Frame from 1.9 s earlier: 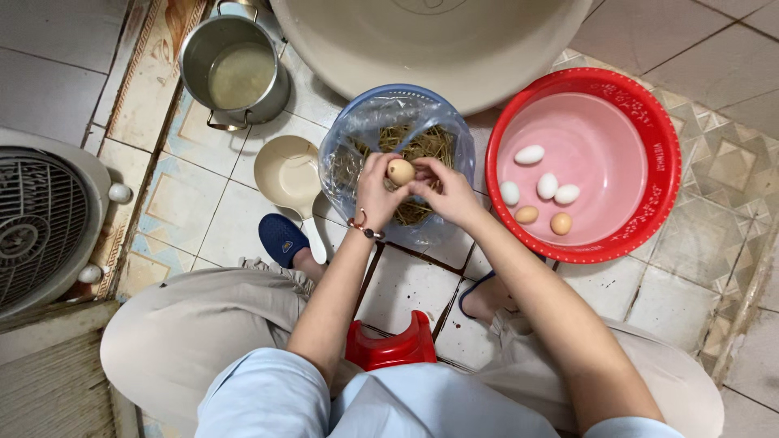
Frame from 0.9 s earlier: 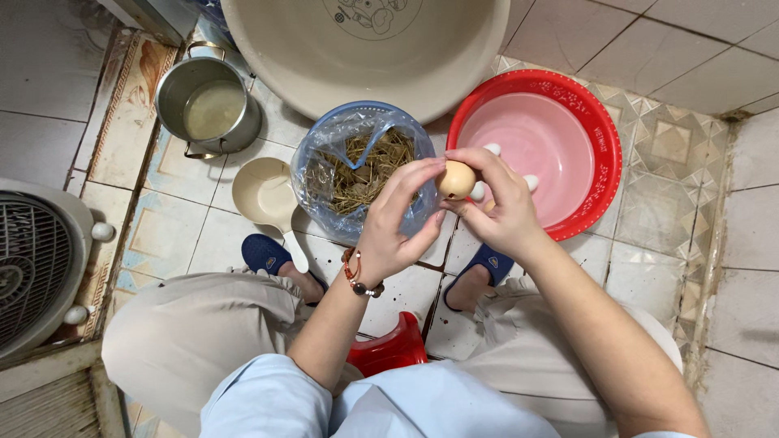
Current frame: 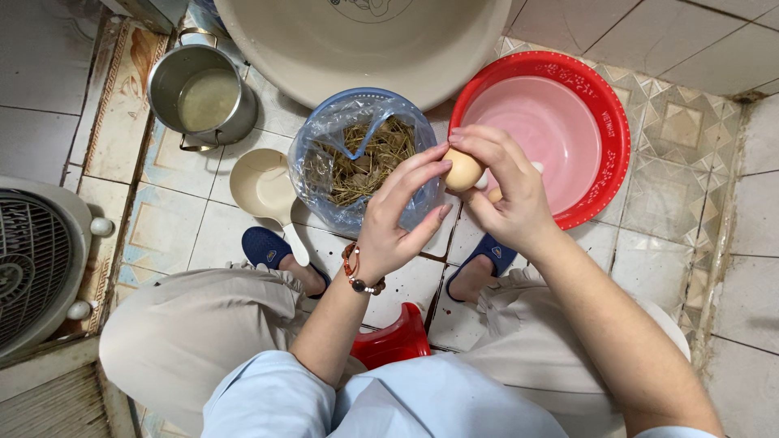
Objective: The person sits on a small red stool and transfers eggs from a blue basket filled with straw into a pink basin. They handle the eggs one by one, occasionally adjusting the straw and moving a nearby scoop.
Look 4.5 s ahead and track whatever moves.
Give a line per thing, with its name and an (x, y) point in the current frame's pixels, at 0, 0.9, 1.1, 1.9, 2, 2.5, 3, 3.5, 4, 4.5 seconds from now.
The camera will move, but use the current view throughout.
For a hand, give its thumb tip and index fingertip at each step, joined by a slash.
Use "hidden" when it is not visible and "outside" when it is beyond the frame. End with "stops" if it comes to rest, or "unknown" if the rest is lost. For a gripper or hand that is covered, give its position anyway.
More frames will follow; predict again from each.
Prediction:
brown egg with a dark spot: (461, 169) (469, 175) (472, 195) (456, 191) (441, 162) (279, 91) (222, 140) (257, 188) (282, 191) (251, 188)
left hand: (447, 208)/(448, 162) (445, 203)/(462, 155) (456, 218)/(466, 172) (460, 215)/(436, 175) (443, 190)/(417, 140) (286, 87)/(275, 86) (234, 149)/(223, 136) (270, 193)/(258, 185) (291, 194)/(278, 189) (242, 171)/(233, 160)
right hand: (464, 186)/(458, 141) (468, 203)/(465, 146) (476, 224)/(461, 165) (475, 201)/(446, 158) (467, 173)/(446, 132) (490, 69)/(470, 75) (377, 118)/(370, 122) (341, 160)/(336, 165) (343, 152)/(335, 156) (396, 124)/(385, 125)

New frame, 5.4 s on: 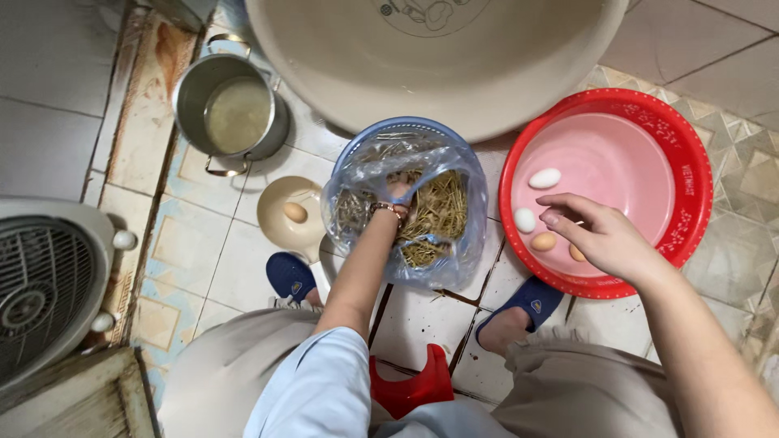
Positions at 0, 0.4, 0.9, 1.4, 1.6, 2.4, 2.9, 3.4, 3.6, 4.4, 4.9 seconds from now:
light brown egg: hidden hidden hidden hidden hidden (413, 185) (420, 183) (523, 199) (544, 209) (598, 246) (593, 241)
left hand: (410, 185)/(411, 177) (411, 183)/(420, 164) (408, 205)/(408, 189) (411, 200)/(412, 191) (410, 200)/(411, 192) (414, 194)/(403, 175) (428, 189)/(418, 188) (495, 172)/(516, 200) (515, 180)/(535, 208) (421, 198)/(428, 199) (384, 195)/(388, 189)
right hand: (548, 220)/(538, 203) (546, 220)/(540, 204) (538, 219)/(535, 201) (528, 215)/(525, 200) (529, 215)/(526, 198) (530, 214)/(526, 197) (530, 212)/(526, 194) (525, 241)/(542, 172) (534, 233)/(544, 186) (596, 248)/(605, 240) (616, 196)/(630, 181)

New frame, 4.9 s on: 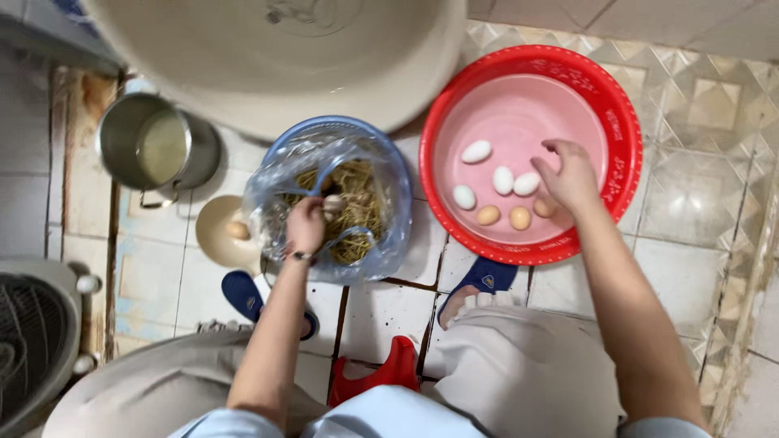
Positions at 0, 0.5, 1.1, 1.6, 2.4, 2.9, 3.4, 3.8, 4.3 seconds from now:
pale pinkish egg: (332, 203) (353, 205) (382, 206) (406, 195) (475, 174) (483, 167) stops
brown egg: hidden hidden hidden hidden hidden hidden hidden (369, 202) (454, 197)
left hand: (315, 205)/(320, 199) (345, 195)/(340, 190) (382, 216)/(378, 191) (400, 203)/(405, 180) (317, 215)/(316, 211) (334, 191)/(339, 180) (339, 174)/(334, 161) (368, 210)/(358, 197) (425, 217)/(416, 194)
right hand: (532, 163)/(544, 144) (465, 198)/(451, 163) (425, 200)/(417, 166) (405, 219)/(400, 173) (470, 185)/(485, 166) (452, 161)/(456, 145) (457, 200)/(460, 184) (436, 204)/(435, 177) (444, 210)/(461, 179)

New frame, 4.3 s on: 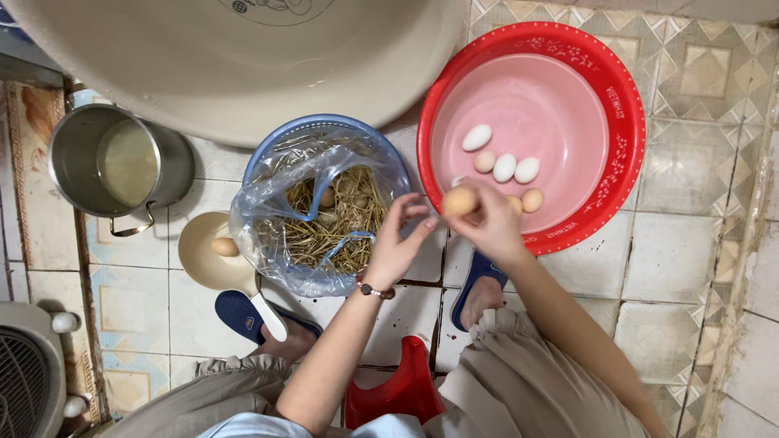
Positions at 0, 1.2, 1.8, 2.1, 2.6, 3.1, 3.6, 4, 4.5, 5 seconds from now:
brown egg: (459, 201) (484, 185) (493, 175) stops
brown egg: (326, 196) (326, 196) (349, 202) (365, 206) (394, 214) (450, 214) (554, 172) (540, 177) (555, 172) (555, 172)
left hand: (430, 224)/(418, 199) (335, 223)/(336, 217) (326, 195)/(326, 191) (332, 204)/(327, 200) (393, 234)/(384, 203) (445, 232)/(442, 197) (376, 220)/(365, 195) (355, 213)/(348, 198) (320, 211)/(321, 203) (329, 182)/(327, 186)
right hand: (450, 216)/(465, 180) (475, 196)/(487, 168) (484, 179)/(489, 166) (491, 183)/(490, 174) (436, 234)/(434, 181) (440, 232)/(445, 196) (540, 175)/(564, 165) (532, 183)/(545, 170) (507, 164)/(521, 141) (479, 177)/(483, 152)

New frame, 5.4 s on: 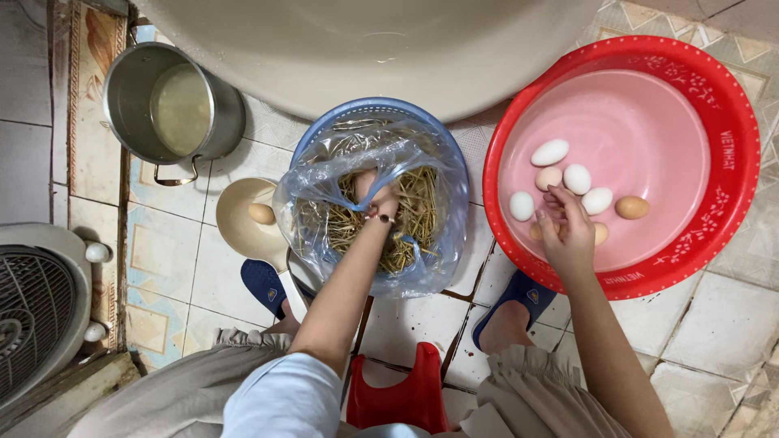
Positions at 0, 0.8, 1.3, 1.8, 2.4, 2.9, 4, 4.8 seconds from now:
light brown egg: hidden hidden hidden (444, 226) (542, 206) (510, 169) hidden (507, 175)
clear bluish plastic bag: (371, 204) (371, 204) (371, 204) (371, 204) (371, 204) (371, 204) (360, 201) (354, 203)
bunch of dry straw: (389, 217) (389, 217) (389, 217) (389, 217) (389, 217) (389, 217) (389, 217) (386, 185)
left hand: (396, 167)/(397, 169) (391, 171)/(388, 163) (395, 191)/(384, 167) (439, 224)/(438, 209) (481, 228)/(482, 218) (368, 196)/(365, 185) (291, 129)/(285, 123) (385, 172)/(385, 159)
right hand: (538, 211)/(551, 185) (512, 216)/(519, 192) (506, 218)/(509, 194) (482, 254)/(494, 210) (522, 214)/(550, 180) (507, 175)/(509, 156) (469, 168)/(471, 127) (451, 245)/(439, 206)

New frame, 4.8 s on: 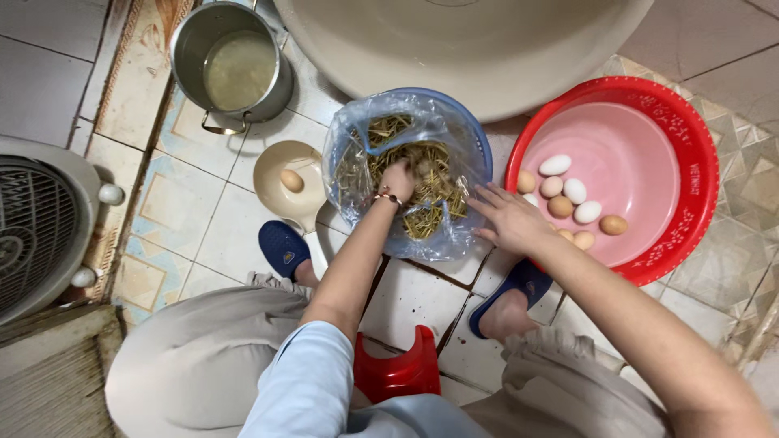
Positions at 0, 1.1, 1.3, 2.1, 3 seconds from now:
left hand: (409, 171)/(409, 160) (408, 167)/(400, 170) (409, 169)/(398, 171) (379, 169)/(378, 171) (467, 200)/(470, 183)
right hand: (476, 234)/(470, 198) (480, 212)/(482, 185) (479, 212)/(482, 185) (472, 211)/(476, 183) (477, 229)/(497, 185)

